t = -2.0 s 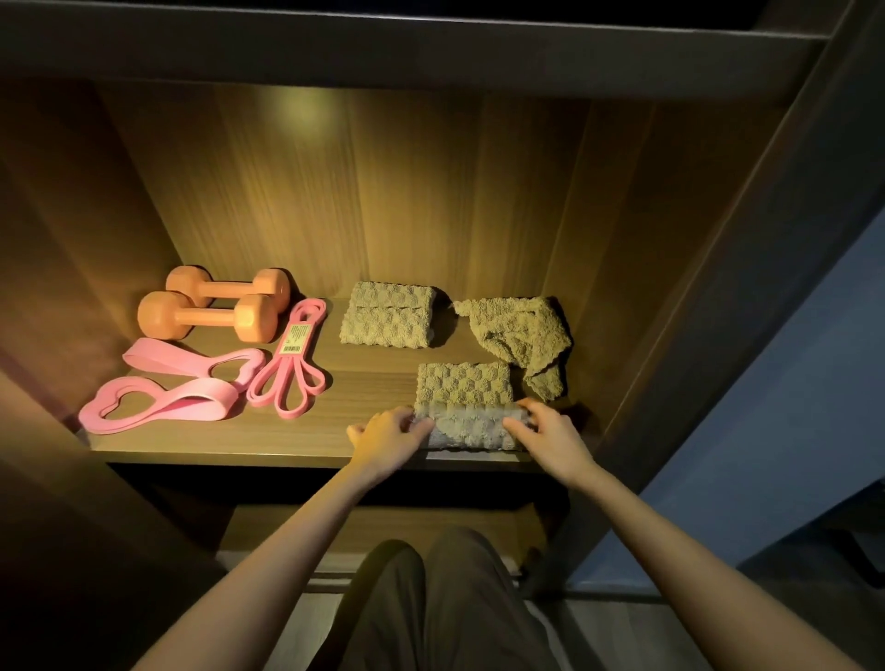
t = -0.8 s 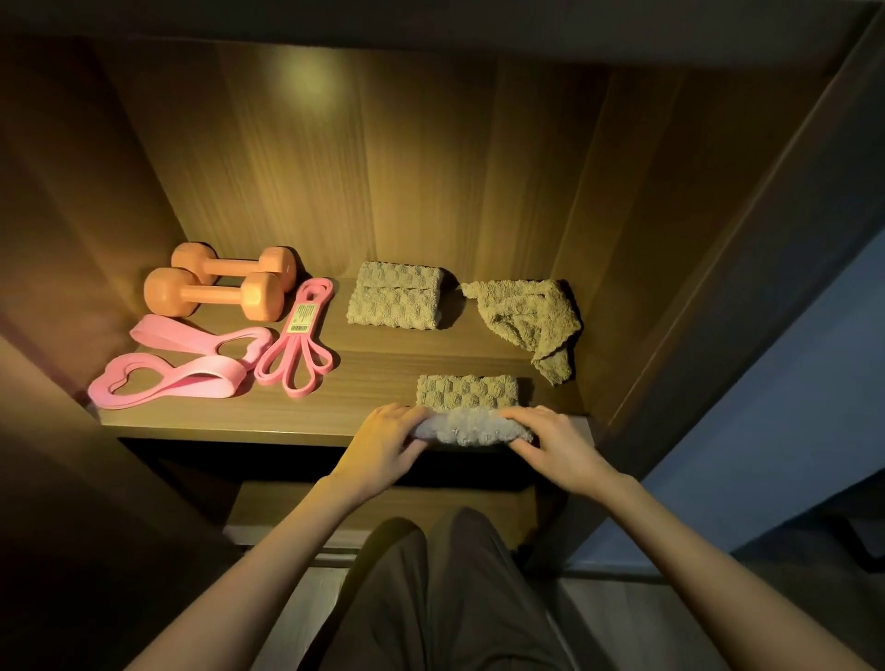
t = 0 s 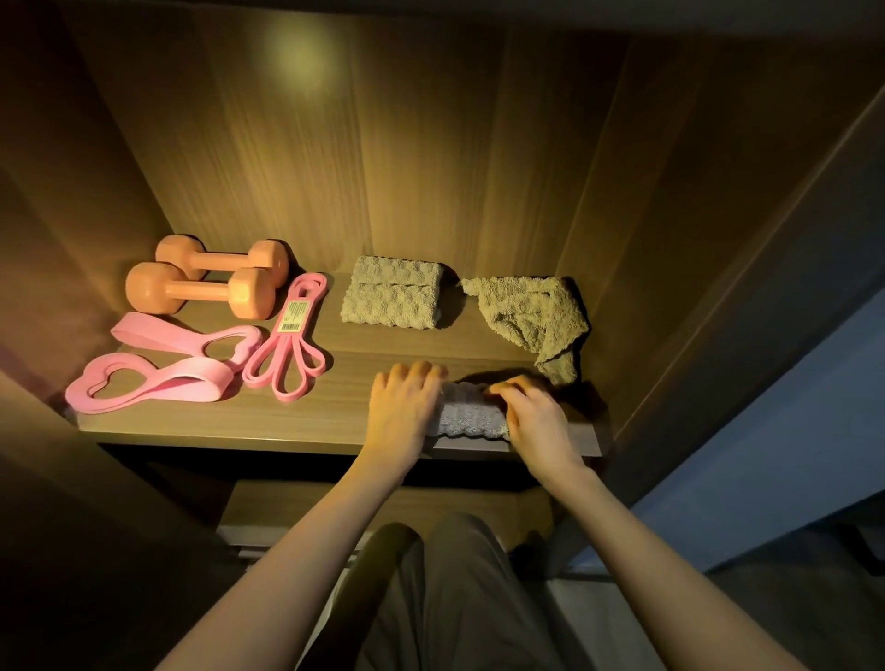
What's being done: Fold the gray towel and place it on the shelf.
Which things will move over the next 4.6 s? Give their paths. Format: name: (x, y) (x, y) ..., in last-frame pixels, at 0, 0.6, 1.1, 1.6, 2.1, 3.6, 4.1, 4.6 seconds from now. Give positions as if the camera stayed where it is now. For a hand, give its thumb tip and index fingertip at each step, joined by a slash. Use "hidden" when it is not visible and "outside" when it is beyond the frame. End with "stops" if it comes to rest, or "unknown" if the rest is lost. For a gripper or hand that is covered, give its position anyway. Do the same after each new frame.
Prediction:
gray textured towel: (467, 412) (419, 377) (378, 331) (383, 322) (390, 323) (381, 338) stops
gray textured towel: (534, 317) (534, 317) (534, 317) (534, 317) (534, 317) (534, 317) (533, 331) (522, 384)
left hand: (436, 393)/(440, 369) (386, 392)/(397, 348) (355, 343)/(366, 302) (375, 316)/(369, 280) (387, 318)/(381, 290) (466, 362)/(468, 325) (463, 385)/(467, 355) (531, 446)/(507, 351)
right hand: (507, 413)/(490, 383) (453, 402)/(439, 367) (431, 350)/(400, 324) (439, 320)/(438, 297) (410, 323)/(436, 296) (546, 378)/(535, 339) (549, 393)/(537, 386) (564, 338)/(555, 326)

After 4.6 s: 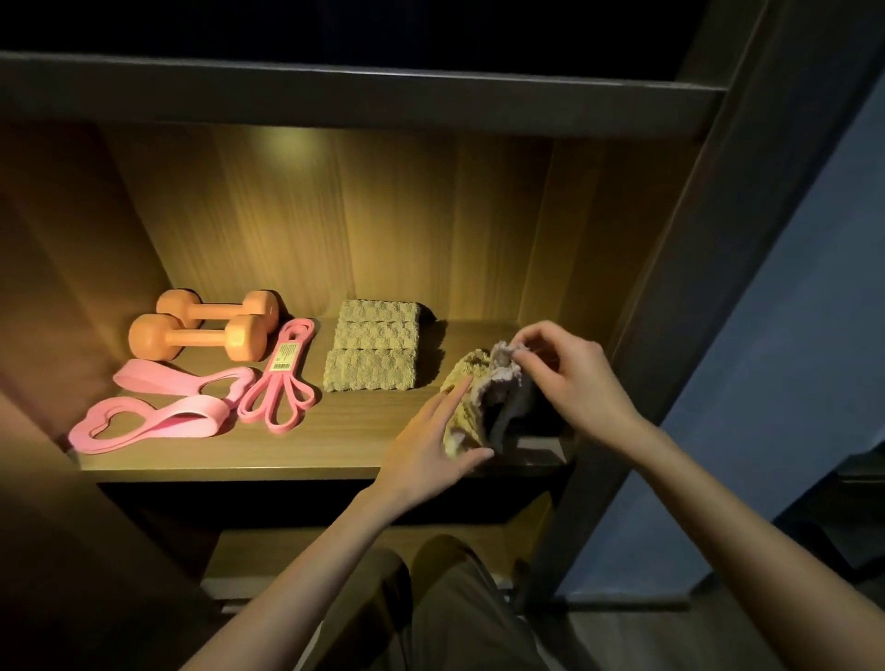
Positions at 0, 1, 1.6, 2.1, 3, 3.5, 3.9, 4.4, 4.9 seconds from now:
gray textured towel: (488, 398) (391, 425) (401, 454) (404, 481) (448, 443) (457, 398) (490, 324) (474, 420) (481, 426)
left hand: (497, 449)/(472, 370) (313, 352)/(307, 348) (327, 373)/(317, 382) (391, 376)/(391, 379) (415, 399)/(393, 347) (418, 314)/(421, 322) (438, 294)/(441, 284) (426, 457)/(435, 449) (433, 471)/(433, 470)
right hand: (513, 351)/(506, 343) (502, 402)/(490, 366) (470, 346)/(478, 351) (403, 380)/(403, 368) (471, 343)/(456, 326) (524, 313)/(520, 312) (545, 305)/(545, 302) (523, 466)/(522, 470) (521, 466)/(520, 464)

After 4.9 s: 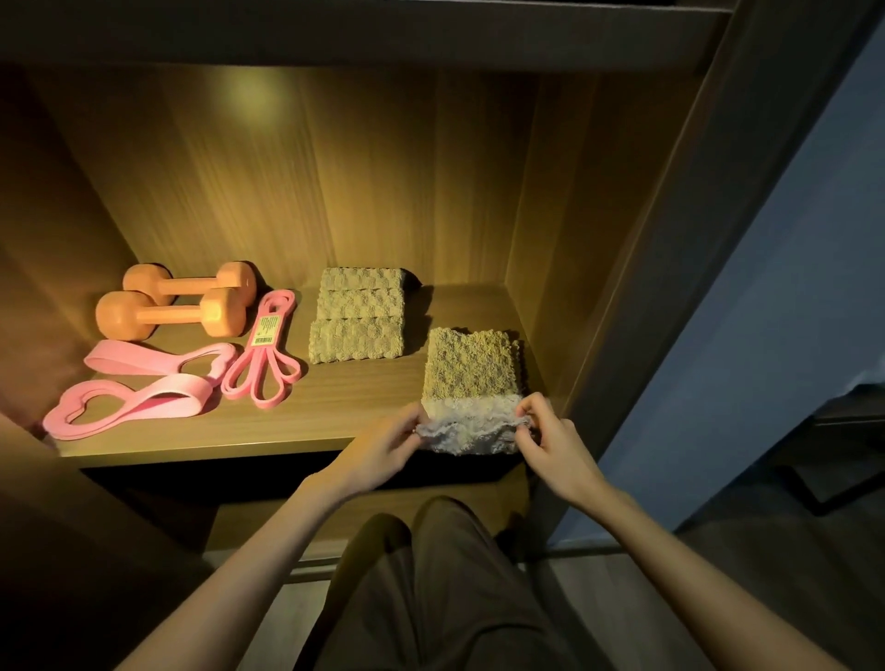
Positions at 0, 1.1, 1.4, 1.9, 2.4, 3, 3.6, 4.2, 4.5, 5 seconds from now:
gray textured towel: (472, 390) (475, 391) (475, 391) (470, 389) (466, 384) (465, 395) (459, 393) (455, 398) (404, 398) (346, 376)
left hand: (425, 437)/(425, 436) (418, 453)/(456, 404) (430, 433)/(455, 406) (424, 395)/(418, 417) (426, 427)/(450, 402) (431, 427)/(434, 412) (421, 377)/(410, 364) (432, 414)/(437, 376) (361, 416)/(382, 372) (303, 401)/(319, 352)
right hand: (513, 427)/(512, 426) (508, 458)/(481, 410) (519, 453)/(483, 410) (513, 398)/(513, 390) (509, 411)/(485, 385) (505, 428)/(479, 400) (498, 391)/(484, 361) (494, 412)/(471, 378) (454, 416)/(417, 380) (403, 385)/(360, 356)

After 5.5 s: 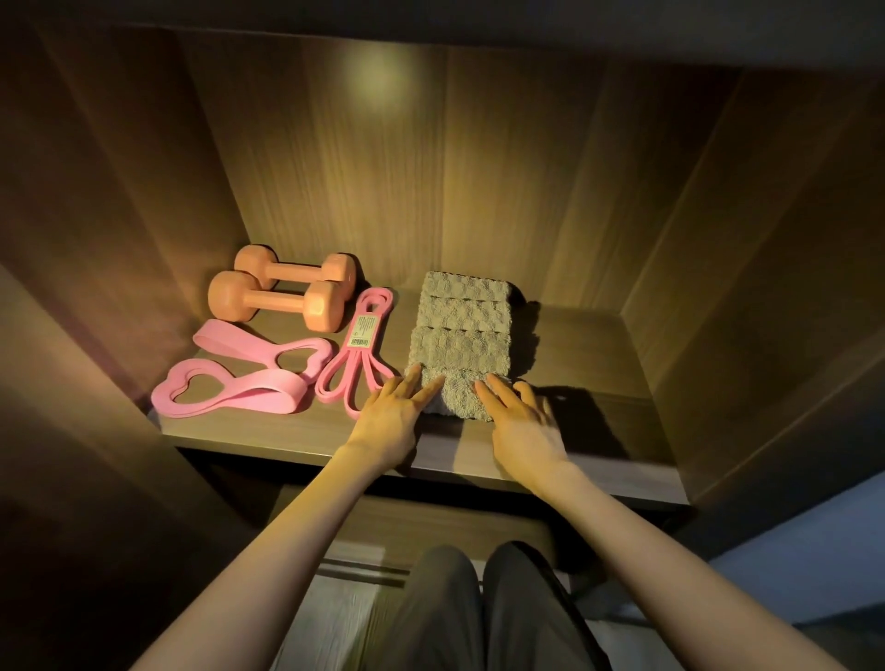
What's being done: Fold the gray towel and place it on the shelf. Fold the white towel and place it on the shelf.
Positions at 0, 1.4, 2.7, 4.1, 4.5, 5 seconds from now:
left hand: (406, 411)/(441, 364) (451, 338)/(444, 310) (596, 490)/(585, 436) outside outside outside
right hand: (507, 429)/(479, 374) (471, 341)/(477, 314) (666, 534)/(658, 476) unknown

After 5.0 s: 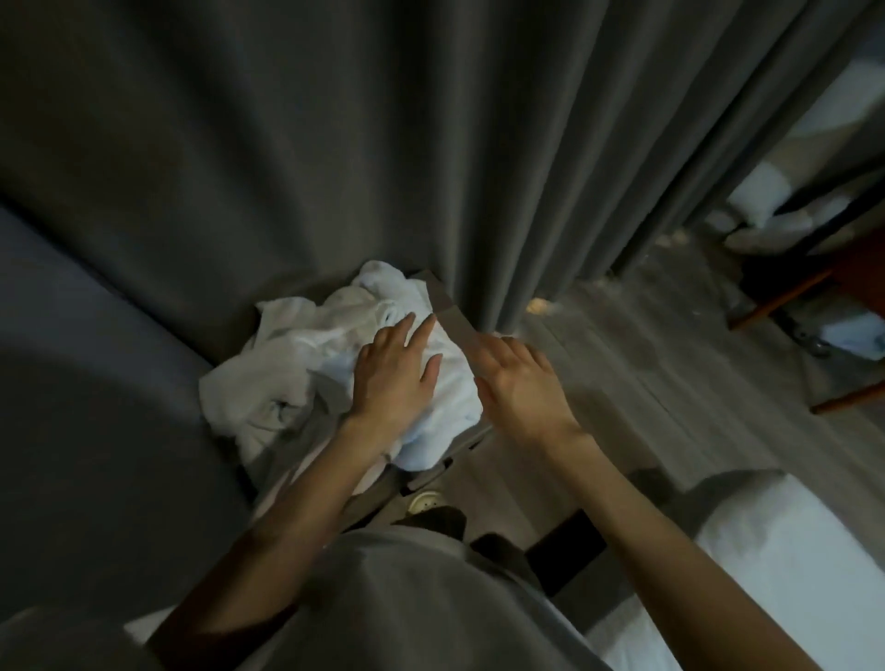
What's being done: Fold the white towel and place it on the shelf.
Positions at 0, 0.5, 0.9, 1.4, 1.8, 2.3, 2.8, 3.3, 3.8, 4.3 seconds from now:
white towel: (436, 401) (436, 401) (436, 401) (417, 405) (373, 354) (246, 25) (348, 236) (540, 242) (492, 232) (433, 243)
left hand: (439, 350)/(430, 309) (382, 365)/(348, 347) (410, 412)/(352, 409) (401, 420)/(350, 438) (312, 351)/(260, 346) (86, 1)/outside (180, 365)/(230, 375) (320, 68)/(322, 137) (427, 224)/(335, 228) (305, 300)/(311, 332)
right hand: (474, 378)/(463, 337) (437, 328)/(405, 309) (415, 366)/(382, 356) (416, 388)/(393, 369) (350, 292)/(330, 273) outside (231, 1)/outside (468, 225)/(301, 55) (360, 118)/(354, 108) (323, 69)/(301, 45)

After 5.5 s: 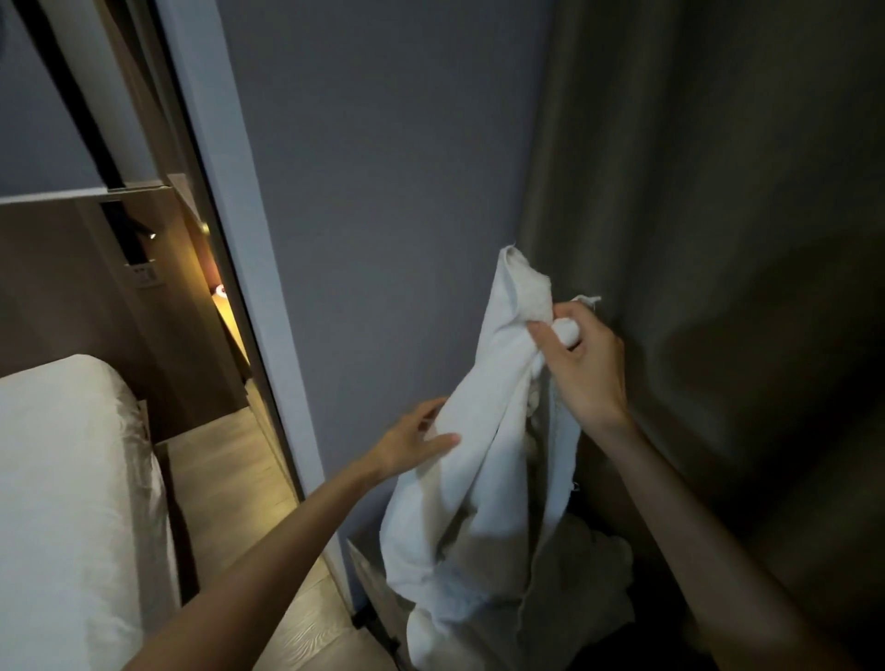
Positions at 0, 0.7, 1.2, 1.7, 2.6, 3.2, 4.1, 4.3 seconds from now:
white towel: (487, 443) (468, 447) (493, 434) (542, 381) (448, 453) (484, 459) (491, 459) (477, 459)
left hand: (458, 436)/(452, 403) (456, 333)/(452, 329) (516, 289)/(513, 287) (515, 371)/(512, 341) (466, 341)/(473, 341) (486, 421)/(474, 387) (494, 403)/(482, 410) (470, 414)/(468, 409)
right hand: (532, 322)/(541, 323) (513, 367)/(509, 362) (513, 355)/(524, 355) (585, 262)/(592, 258) (496, 369)/(481, 364) (548, 356)/(542, 346) stops

